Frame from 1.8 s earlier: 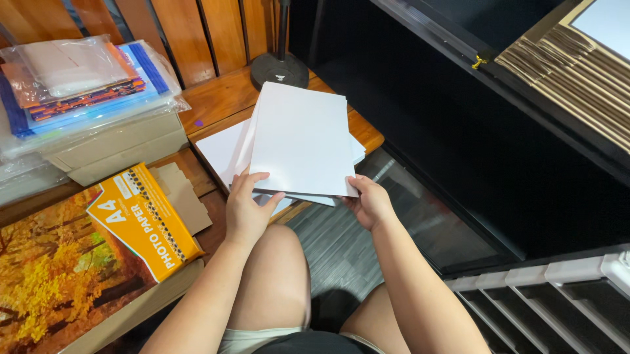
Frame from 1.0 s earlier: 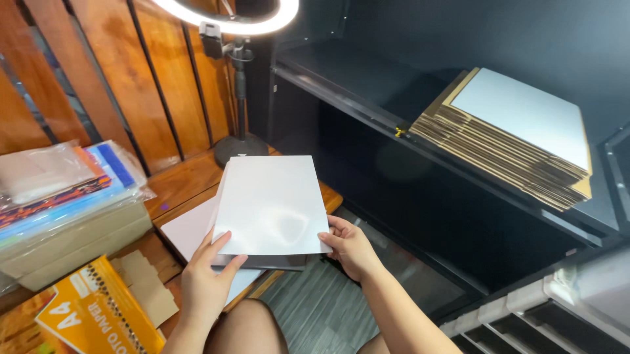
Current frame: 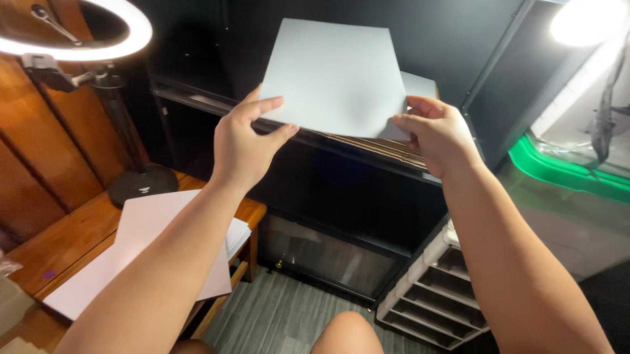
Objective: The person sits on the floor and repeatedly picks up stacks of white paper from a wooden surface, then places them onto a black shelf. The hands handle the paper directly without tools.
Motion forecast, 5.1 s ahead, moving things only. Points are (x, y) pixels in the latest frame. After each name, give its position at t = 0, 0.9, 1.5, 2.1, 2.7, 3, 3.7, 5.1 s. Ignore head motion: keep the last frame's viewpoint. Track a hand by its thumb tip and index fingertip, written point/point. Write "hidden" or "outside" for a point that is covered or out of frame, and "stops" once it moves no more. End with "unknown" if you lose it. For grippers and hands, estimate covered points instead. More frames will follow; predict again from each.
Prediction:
white glossy paper sheet: (335, 75) (393, 83) (393, 90) (393, 92) (392, 92) (392, 93) (382, 100) hidden
left hand: (293, 130)/(279, 102) (351, 103)/(344, 85) (355, 103)/(346, 87) (354, 106)/(346, 94) (353, 107)/(346, 95) (353, 107)/(345, 97) (262, 238)/(248, 212) (145, 317)/(96, 309)
right hand: (394, 118)/(403, 100) (429, 111)/(452, 112) (428, 115)/(430, 111) (426, 118)/(453, 120) (426, 121)/(452, 125) (426, 120)/(455, 124) (318, 199)/(317, 193) (203, 302)/(209, 260)

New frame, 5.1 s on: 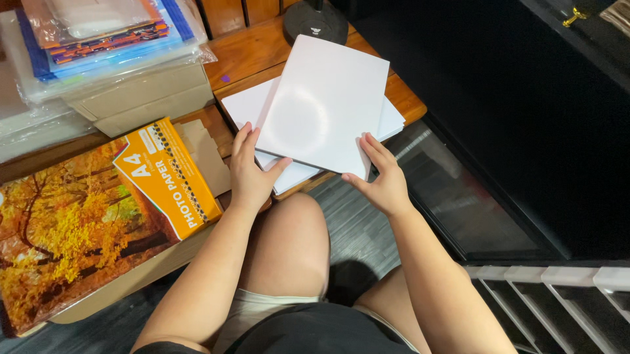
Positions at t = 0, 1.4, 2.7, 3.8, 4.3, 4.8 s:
left hand: (290, 160)/(257, 131) (291, 157)/(260, 126) (292, 154)/(260, 125) (294, 147)/(260, 122) (306, 160)/(259, 118) (306, 162)/(265, 125)
right hand: (341, 176)/(361, 139) (341, 173)/(363, 140) (342, 173)/(362, 143) (370, 150)/(371, 153) (364, 156)/(371, 153) (365, 156)/(372, 153)

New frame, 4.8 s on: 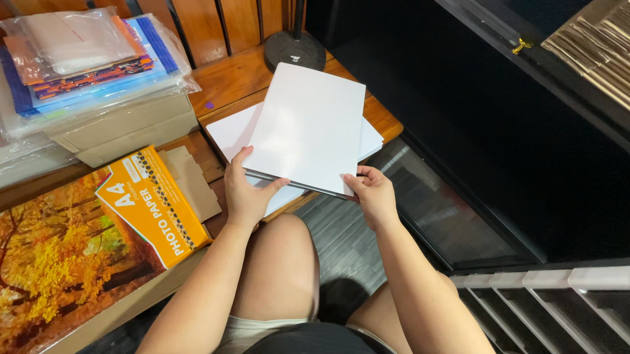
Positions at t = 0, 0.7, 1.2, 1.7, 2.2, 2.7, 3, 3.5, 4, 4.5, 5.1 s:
white glossy paper sheet: (308, 126) (308, 127) (308, 125) (308, 126) (311, 124) (323, 111) (355, 90) outside outside outside outside
left hand: (289, 183)/(249, 149) (289, 183)/(249, 149) (289, 182)/(249, 148) (289, 183)/(249, 148) (291, 181)/(251, 145) (296, 174)/(256, 133) (312, 156)/(274, 110) (461, 81)/(426, 25) outside outside outside
right hand: (346, 175)/(353, 171) (345, 175)/(351, 171) (346, 175)/(353, 171) (345, 177)/(351, 174) (347, 178)/(353, 167) (366, 167)/(373, 152) (409, 158)/(419, 140) outside outside outside outside

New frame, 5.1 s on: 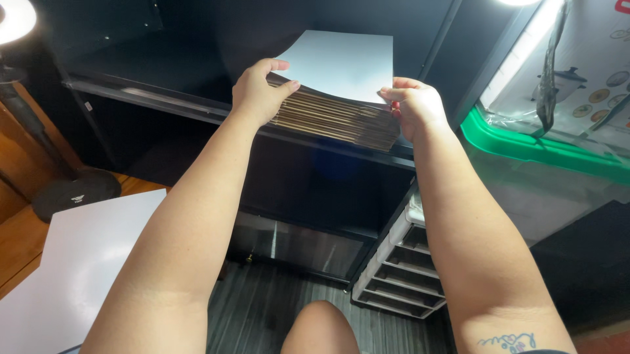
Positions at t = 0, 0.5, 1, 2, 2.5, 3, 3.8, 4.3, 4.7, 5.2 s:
white glossy paper sheet: (96, 258) (96, 258) (96, 258) (96, 258) (96, 258) (96, 258) (96, 258) (96, 258) (84, 267) (83, 267)
left hand: (296, 83)/(287, 68) (297, 87)/(288, 72) (298, 88)/(288, 73) (258, 134)/(252, 128) (93, 329)/(68, 324) outside (83, 340)/(28, 332) (84, 341)/(29, 332) (85, 339)/(30, 332) (86, 339)/(20, 334)
right hand: (379, 92)/(387, 81) (381, 96)/(387, 85) (382, 97)/(391, 89) (369, 108)/(369, 98) (218, 240)/(206, 236) (148, 317)/(148, 285) (148, 317)/(148, 283) (153, 311)/(149, 284) (153, 308)/(149, 286) (153, 310)/(159, 284)

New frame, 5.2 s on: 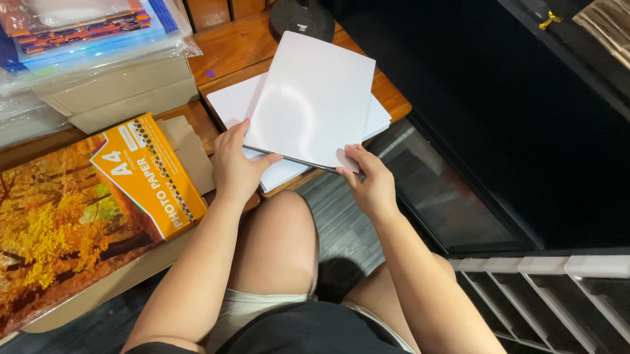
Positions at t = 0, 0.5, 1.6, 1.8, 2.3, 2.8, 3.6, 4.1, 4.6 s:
white glossy paper sheet: (312, 99) (313, 100) (314, 102) (314, 102) (314, 102) (314, 102) (315, 99) (320, 93) (376, 39)
left hand: (281, 157)/(246, 123) (284, 150)/(244, 115) (289, 162)/(261, 124) (288, 163)/(264, 130) (288, 163)/(265, 130) (287, 162)/(266, 131) (286, 160)/(264, 124) (291, 142)/(268, 104) (330, 119)/(308, 65)
right hand: (335, 170)/(347, 152) (348, 159)/(367, 142) (345, 162)/(364, 143) (345, 163)/(364, 144) (345, 163)/(365, 145) (346, 163)/(365, 145) (353, 152)/(363, 146) (360, 142)/(366, 134) (431, 119)/(446, 97)

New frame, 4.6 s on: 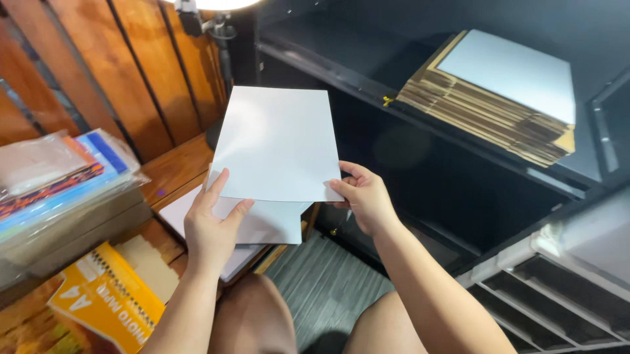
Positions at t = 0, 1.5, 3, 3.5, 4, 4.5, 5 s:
white glossy paper sheet: (277, 141) (515, 48) (505, 70) (503, 72) (490, 76) stops
left hand: (253, 203)/(226, 171) (477, 75)/(470, 44) (468, 84)/(450, 65) (470, 83)/(449, 64) (448, 111)/(433, 87) (290, 225)/(281, 211) (228, 247)/(197, 230)
right hand: (330, 183)/(338, 165) (569, 98)/(586, 86) (556, 103)/(571, 96) (555, 106)/(569, 101) (567, 108)/(577, 92) (407, 159)/(403, 155) (306, 230)/(305, 216)

